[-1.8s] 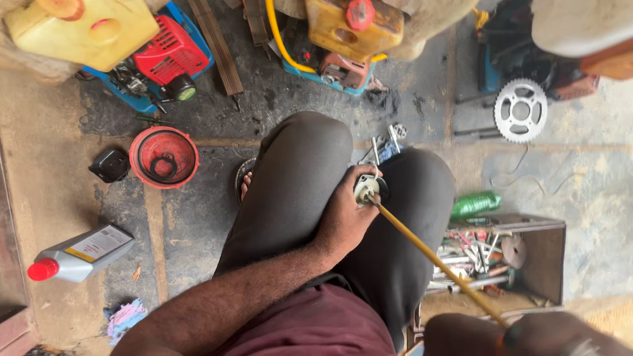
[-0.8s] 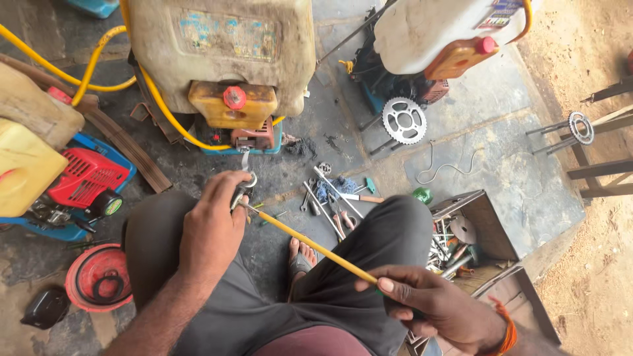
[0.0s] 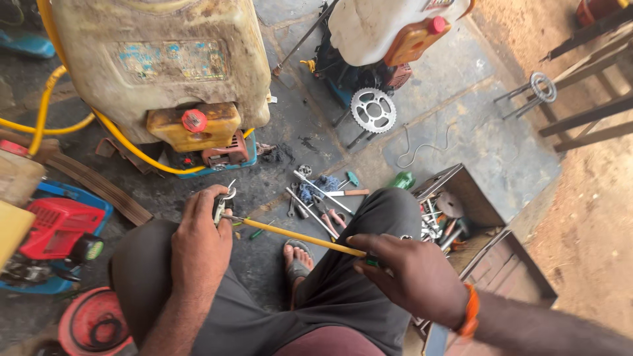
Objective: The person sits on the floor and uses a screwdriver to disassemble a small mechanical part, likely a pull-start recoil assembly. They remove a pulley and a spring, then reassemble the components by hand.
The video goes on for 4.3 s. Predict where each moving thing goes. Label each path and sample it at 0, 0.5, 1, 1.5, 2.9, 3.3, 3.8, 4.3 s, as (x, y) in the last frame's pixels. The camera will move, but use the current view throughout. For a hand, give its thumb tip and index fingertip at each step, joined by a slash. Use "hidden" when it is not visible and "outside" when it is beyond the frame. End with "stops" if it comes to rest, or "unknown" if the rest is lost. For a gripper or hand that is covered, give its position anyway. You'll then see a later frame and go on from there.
long yellow screwdriver with green handle: (321, 243) (322, 236) (341, 234) (317, 246) (302, 259) (340, 247) (333, 220) (333, 207)
black recoil starter housing: (220, 208) (217, 208) (231, 207) (216, 209) hidden (226, 203) (229, 197) (230, 196)
cream plastic pulley with cord: (221, 208) (217, 208) (229, 207) (215, 210) hidden (224, 203) (227, 198) (228, 197)
left hand: (229, 216)/(222, 191) (229, 212)/(221, 188) (239, 208)/(228, 185) (233, 212)/(225, 189) unknown
right hand: (362, 268)/(353, 244) (359, 258)/(356, 235) (384, 260)/(373, 234) (364, 274)/(357, 245) (347, 290)/(332, 270) (372, 256)/(368, 238) (378, 235)/(372, 216) (358, 214)/(355, 197)

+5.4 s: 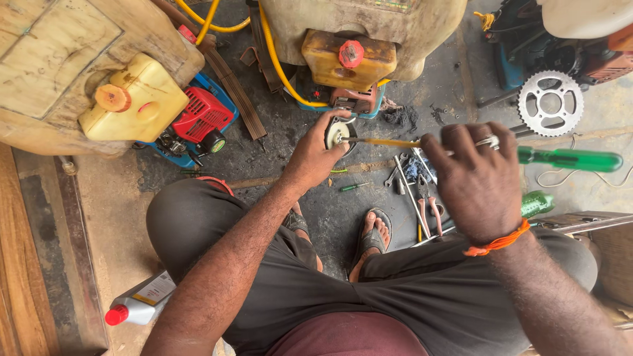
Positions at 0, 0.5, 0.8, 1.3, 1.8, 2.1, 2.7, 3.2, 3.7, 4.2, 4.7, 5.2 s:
long yellow screwdriver with green handle: (470, 151) (389, 169) (395, 156) (406, 180) (396, 178) (392, 179) (382, 183) (385, 177) (375, 184) hidden hidden hidden
black recoil starter housing: (340, 135) (338, 125) (336, 119) (320, 112) (325, 117) (329, 119) (333, 120) (332, 122) (345, 132) (378, 154) (373, 134) (376, 138)
cream plastic pulley with cord: (337, 134) (335, 124) (332, 120) (319, 113) (323, 118) (327, 120) (331, 121) (329, 124) (343, 131) hidden hidden hidden
left hand: (348, 147)/(349, 115) (346, 133)/(346, 97) (340, 129)/(341, 91) (329, 124)/(325, 90) (334, 127)/(329, 95) (335, 131)/(333, 98) (336, 135)/(335, 102) (337, 132)/(337, 102) (353, 143)/(356, 108) (360, 166)/(394, 146) (361, 152)/(393, 127) (364, 151)/(391, 122)
right hand: (444, 156)/(430, 138) (392, 173)/(390, 168) (396, 156)/(397, 149) (414, 163)/(416, 154) (400, 170)/(400, 159) (395, 170)/(397, 159) (391, 172)/(399, 161) (391, 169)/(390, 158) (381, 188)/(381, 186) (385, 139)/(361, 141) (417, 124)/(366, 136) (408, 124)/(361, 125)

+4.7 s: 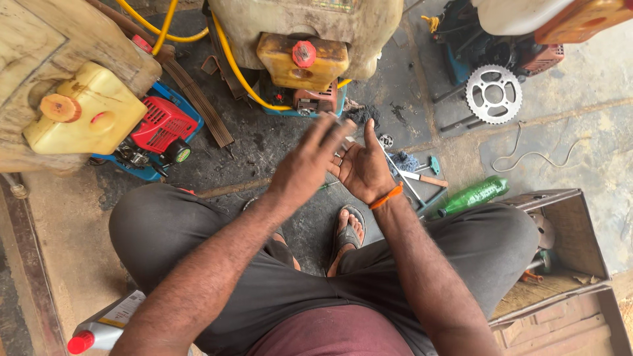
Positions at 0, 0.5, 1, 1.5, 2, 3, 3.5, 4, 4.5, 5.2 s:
black recoil starter housing: (334, 133) (337, 137) (309, 135) (320, 154) (317, 153) (333, 165) (338, 180) (345, 185) (346, 192) (350, 194)
cream plastic pulley with cord: hidden hidden (295, 138) (303, 158) (316, 155) (297, 196) stops
left hand: (325, 151)/(352, 125) (328, 150)/(349, 120) (309, 137)/(311, 113) (311, 134)/(325, 132) (308, 132)/(325, 130) (326, 171)/(335, 141) (334, 190)/(342, 158) (338, 192)/(347, 158) (336, 199)/(350, 166) (341, 206)/(355, 177)
right hand: (375, 121)/(329, 136) (366, 121)/(323, 126) (348, 141)/(354, 152) (311, 162)/(330, 152) (343, 150)/(345, 148) (352, 168)/(359, 161) (354, 189)/(352, 175) (344, 194)/(348, 179) (343, 207)/(344, 185) (347, 210)/(345, 189)

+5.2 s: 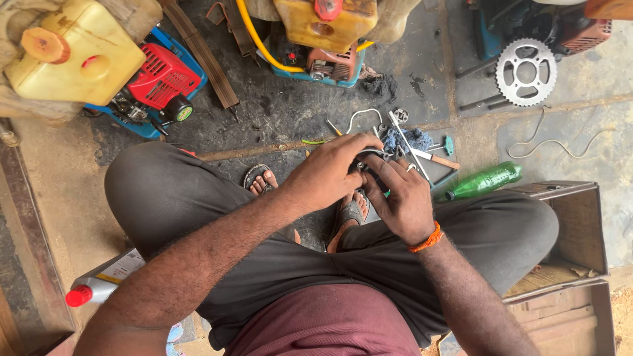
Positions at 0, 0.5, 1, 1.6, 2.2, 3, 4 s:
black recoil starter housing: (369, 164) (365, 170) (360, 158) (359, 157) (356, 155) (320, 127) (344, 168)
cream plastic pulley with cord: (323, 158) (323, 158) hidden hidden hidden hidden (367, 134)
left hand: (357, 177)/(376, 146) (363, 181)/(375, 150) (355, 169)/(372, 134) (352, 145)/(368, 132) (351, 143)/(358, 130) (299, 87)/(309, 93) (357, 133)/(365, 134)
right hand: (364, 181)/(364, 159) (366, 183)/(364, 163) (365, 173)/(369, 156) (381, 165)/(387, 155) (411, 136)/(397, 142) (327, 150)/(325, 146) (390, 124)/(400, 151)

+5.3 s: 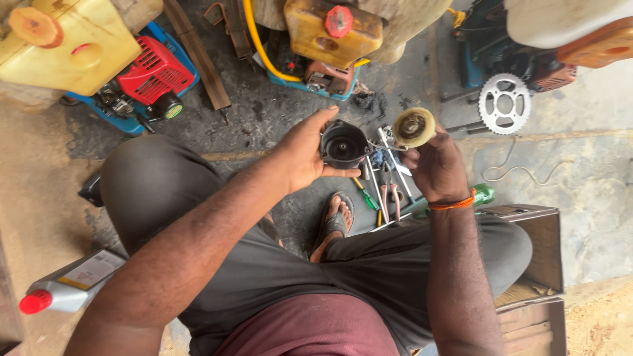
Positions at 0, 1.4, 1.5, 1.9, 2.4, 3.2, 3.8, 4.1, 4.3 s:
black recoil starter housing: (343, 145) (339, 149) (337, 158) (364, 140) (355, 140) (353, 153) (346, 162) (352, 153) (350, 144)
cream plastic pulley with cord: (413, 127) (382, 124) (379, 134) (407, 136) (360, 139) (352, 150) (347, 159) (351, 152) (350, 144)
left hand: (332, 108)/(347, 127) (355, 126)/(361, 117) (353, 130)/(362, 120) (352, 104)/(375, 120) (352, 107)/(373, 117) (364, 121)/(359, 117) (354, 128)/(364, 140) (354, 122)/(363, 133) (349, 114)/(360, 124)
right hand: (432, 131)/(414, 119) (389, 149)/(391, 124) (379, 161)/(385, 132) (407, 146)/(411, 132) (362, 150)/(372, 143) (352, 162)/(362, 141) (362, 175)/(346, 155) (368, 159)/(375, 145) (388, 138)/(385, 145)

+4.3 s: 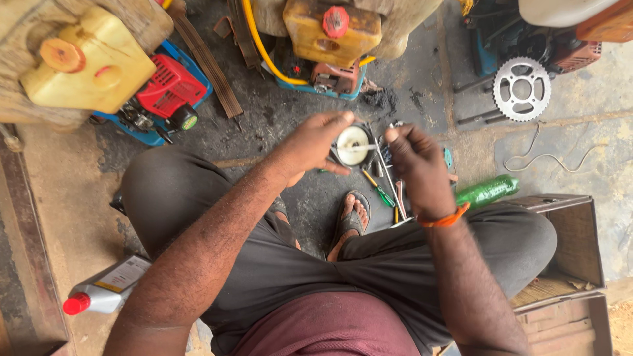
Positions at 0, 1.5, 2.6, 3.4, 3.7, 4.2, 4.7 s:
black recoil starter housing: (352, 145) (305, 121) (334, 114) (358, 149) (357, 148) (356, 161) (349, 192)
cream plastic pulley with cord: (352, 145) (304, 121) (334, 114) (357, 149) (355, 148) (352, 161) (348, 190)
left hand: (348, 116)/(361, 125) (295, 120)/(304, 97) (321, 97)/(338, 90) (353, 129)/(367, 125) (353, 130)/(366, 126) (356, 136)/(367, 139) (362, 161)/(360, 179)
right hand: (389, 137)/(387, 144) (274, 192)/(255, 178) (366, 104)/(368, 100) (359, 165)/(365, 141) (354, 162)/(366, 141) (362, 172)/(357, 152) (364, 198)/(348, 182)

